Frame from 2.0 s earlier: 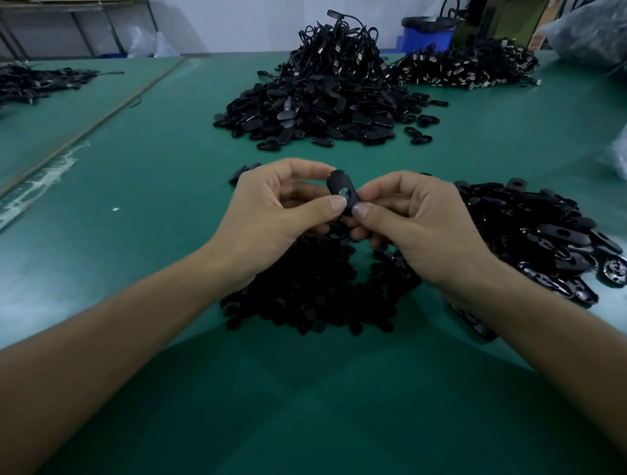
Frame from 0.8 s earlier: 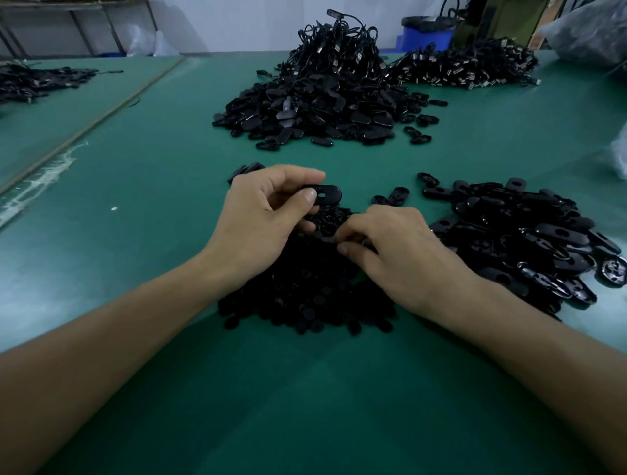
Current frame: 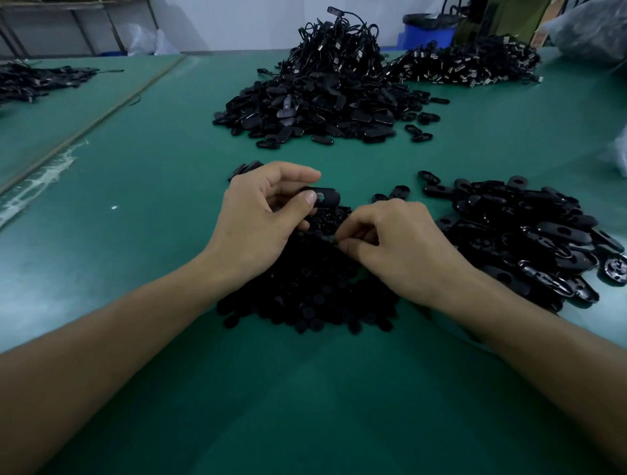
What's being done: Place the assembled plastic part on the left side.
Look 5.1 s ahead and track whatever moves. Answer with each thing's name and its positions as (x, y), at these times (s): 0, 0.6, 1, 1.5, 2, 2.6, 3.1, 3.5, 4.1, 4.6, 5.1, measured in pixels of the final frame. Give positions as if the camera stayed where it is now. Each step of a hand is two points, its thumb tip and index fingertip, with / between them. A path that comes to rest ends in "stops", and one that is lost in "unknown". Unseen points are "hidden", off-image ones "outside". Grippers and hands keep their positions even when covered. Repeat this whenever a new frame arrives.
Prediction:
black oval plastic shell: (320, 197) (317, 195) (318, 196) (320, 198) (321, 198) (321, 199) (320, 198) (321, 198) (325, 200) (326, 200) (340, 208)
small black round button: hidden hidden hidden hidden hidden (343, 220) (344, 217) (346, 214) (349, 211) (354, 205) hidden
left hand: (312, 193)/(320, 176) (309, 191)/(315, 171) (308, 191)/(314, 173) (311, 194)/(318, 179) (312, 194)/(319, 182) (312, 195)/(319, 182) (312, 194)/(319, 182) (312, 193)/(320, 182) (316, 194)/(320, 181) (317, 197)/(322, 182) (336, 211)/(340, 193)
right hand: (342, 240)/(334, 244) (349, 220)/(334, 229) (363, 213)/(342, 208) (349, 222)/(344, 221) (349, 212)/(356, 215) (339, 223)/(344, 225) (342, 220)/(337, 214) (345, 212)/(348, 217) (347, 218)/(348, 202) (353, 209)/(347, 201) (348, 210)/(372, 199)

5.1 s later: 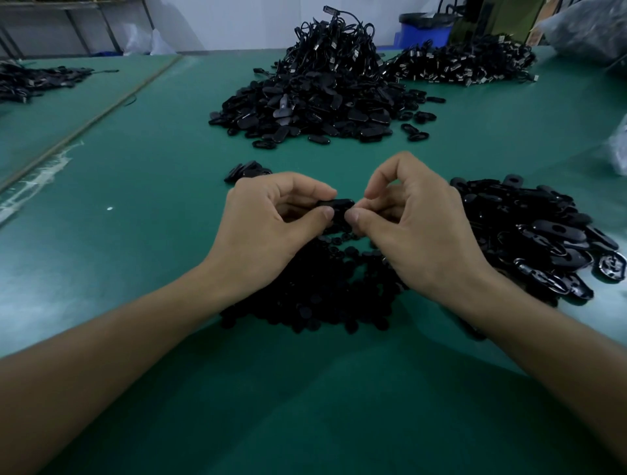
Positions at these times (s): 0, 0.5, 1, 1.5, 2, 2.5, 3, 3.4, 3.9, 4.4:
black oval plastic shell: (336, 208) (339, 210) (336, 199) (341, 199) (340, 202) (336, 208) (322, 216) (320, 212) (313, 208) (325, 202)
left hand: (333, 210)/(336, 193) (340, 217)/(347, 196) (330, 212)/(333, 184) (337, 210)/(341, 185) (336, 213)/(347, 188) (330, 211)/(347, 187) (332, 215)/(341, 197) (324, 213)/(333, 196) (320, 209)/(325, 197) (332, 211)/(327, 196)
right hand: (344, 210)/(368, 198) (347, 209)/(373, 206) (359, 202)/(388, 198) (354, 200)/(386, 200) (354, 200)/(388, 204) (348, 206)/(385, 216) (349, 211)/(381, 221) (341, 218)/(348, 212) (334, 222)/(342, 212) (341, 214)/(336, 205)

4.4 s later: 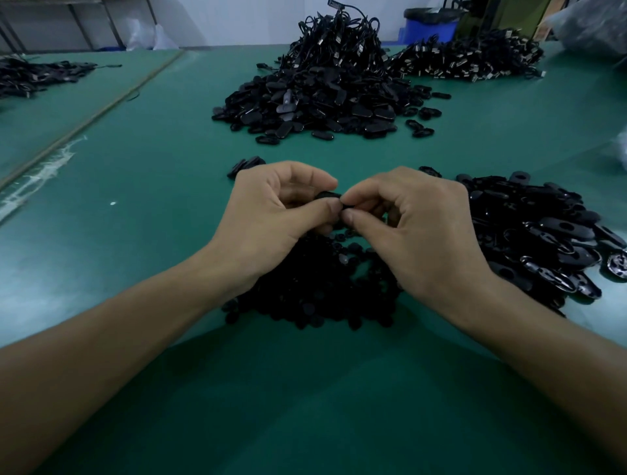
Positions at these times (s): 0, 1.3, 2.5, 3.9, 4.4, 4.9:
black oval plastic shell: (329, 198) (343, 189) (331, 194) (342, 189) (341, 196) (327, 205)
left hand: (336, 207)/(331, 191) (341, 206)/(342, 181) (330, 206)/(348, 180) (338, 198)/(342, 180) (339, 204)/(348, 184) (332, 205)/(345, 190)
right hand: (345, 210)/(341, 201) (355, 190)/(352, 186) (346, 208)/(329, 193) (350, 193)/(349, 188) (348, 199)/(352, 195) (345, 207)/(351, 202)

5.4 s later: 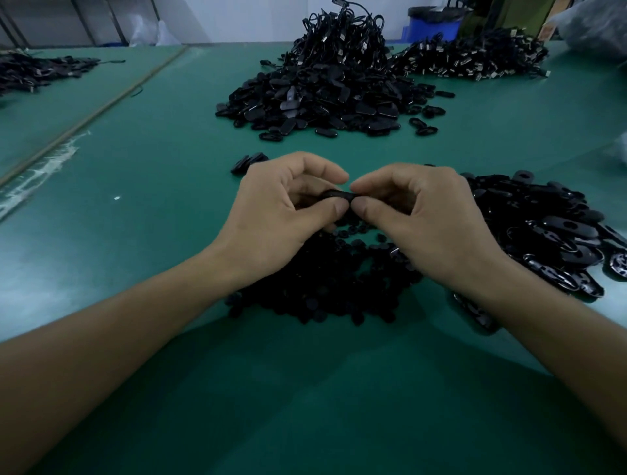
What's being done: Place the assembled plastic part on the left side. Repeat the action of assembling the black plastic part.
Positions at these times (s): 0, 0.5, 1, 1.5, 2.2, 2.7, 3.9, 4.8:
black oval plastic shell: (339, 197) (342, 205) (342, 208) (283, 159) (276, 169) hidden hidden hidden
black oval plastic shell: hidden hidden hidden hidden hidden (402, 184) (362, 186) (348, 183)
left hand: (339, 206)/(342, 183) (344, 215)/(344, 196) (344, 218)/(345, 202) (280, 170)/(281, 150) (283, 166)/(277, 160) (321, 158)/(321, 167) (348, 185)/(352, 172) (337, 182)/(342, 170)
right hand: (351, 201)/(347, 187) (349, 211)/(355, 209) (351, 214)/(356, 214) (393, 204)/(385, 192) (426, 215)/(423, 203) (421, 186)/(398, 161) (382, 185)/(376, 176) (376, 190)/(371, 202)

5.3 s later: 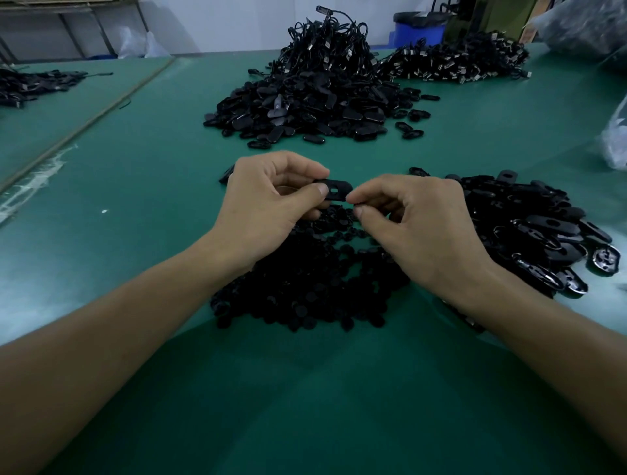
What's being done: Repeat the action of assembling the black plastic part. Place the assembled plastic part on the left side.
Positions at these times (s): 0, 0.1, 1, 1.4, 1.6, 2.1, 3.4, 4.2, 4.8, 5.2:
black oval plastic shell: (333, 190) (332, 190) (338, 192) (346, 196) (345, 197) (344, 194) (341, 196) (343, 203) (298, 171) (255, 175)
left hand: (324, 188)/(326, 178) (324, 189)/(326, 179) (335, 197)/(339, 184) (345, 201)/(347, 186) (346, 202)/(350, 187) (344, 198)/(347, 182) (342, 206)/(344, 184) (345, 213)/(343, 192) (296, 175)/(295, 159) (254, 176)/(249, 161)
right hand: (360, 206)/(347, 201) (359, 205)/(346, 199) (358, 194)/(348, 191) (356, 195)/(353, 189) (356, 194)/(353, 191) (354, 195)/(353, 191) (350, 202)/(349, 189) (351, 205)/(358, 206) (387, 196)/(381, 178) (430, 224)/(417, 213)

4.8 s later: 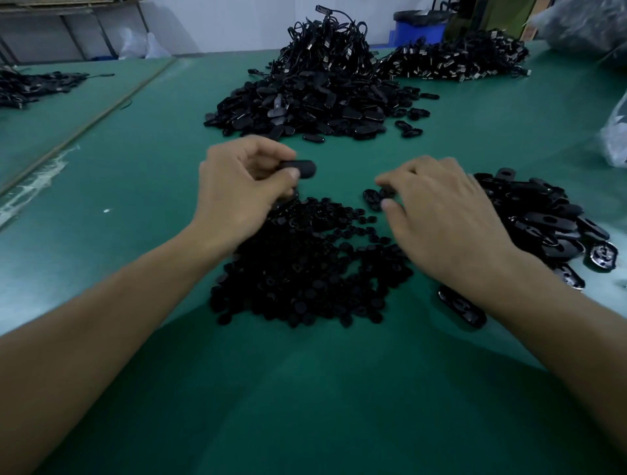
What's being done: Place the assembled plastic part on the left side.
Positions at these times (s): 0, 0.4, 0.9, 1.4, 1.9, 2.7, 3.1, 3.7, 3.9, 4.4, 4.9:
black oval plastic shell: (297, 169) (255, 174) (258, 178) (270, 180) hidden hidden hidden hidden hidden hidden hidden
black oval plastic shell: hidden hidden hidden hidden hidden (344, 197) (346, 195) (326, 186) (320, 192) (325, 190) (319, 187)
left hand: (295, 174)/(294, 158) (254, 175)/(249, 160) (260, 178)/(250, 168) (271, 173)/(269, 162) (303, 181)/(305, 179) (346, 205)/(345, 190) (337, 206)/(342, 184) (335, 190)/(336, 185) (321, 174)/(323, 173) (318, 185)/(315, 173) (311, 186)/(309, 179)
right hand: (385, 194)/(380, 176) (429, 221)/(416, 211) (426, 220)/(405, 208) (428, 205)/(403, 195) (426, 211)/(396, 192) (352, 196)/(354, 185) (355, 195)/(354, 189) (361, 205)/(347, 192) (342, 227)/(339, 225) (331, 226)/(345, 223) (352, 220)/(344, 217)

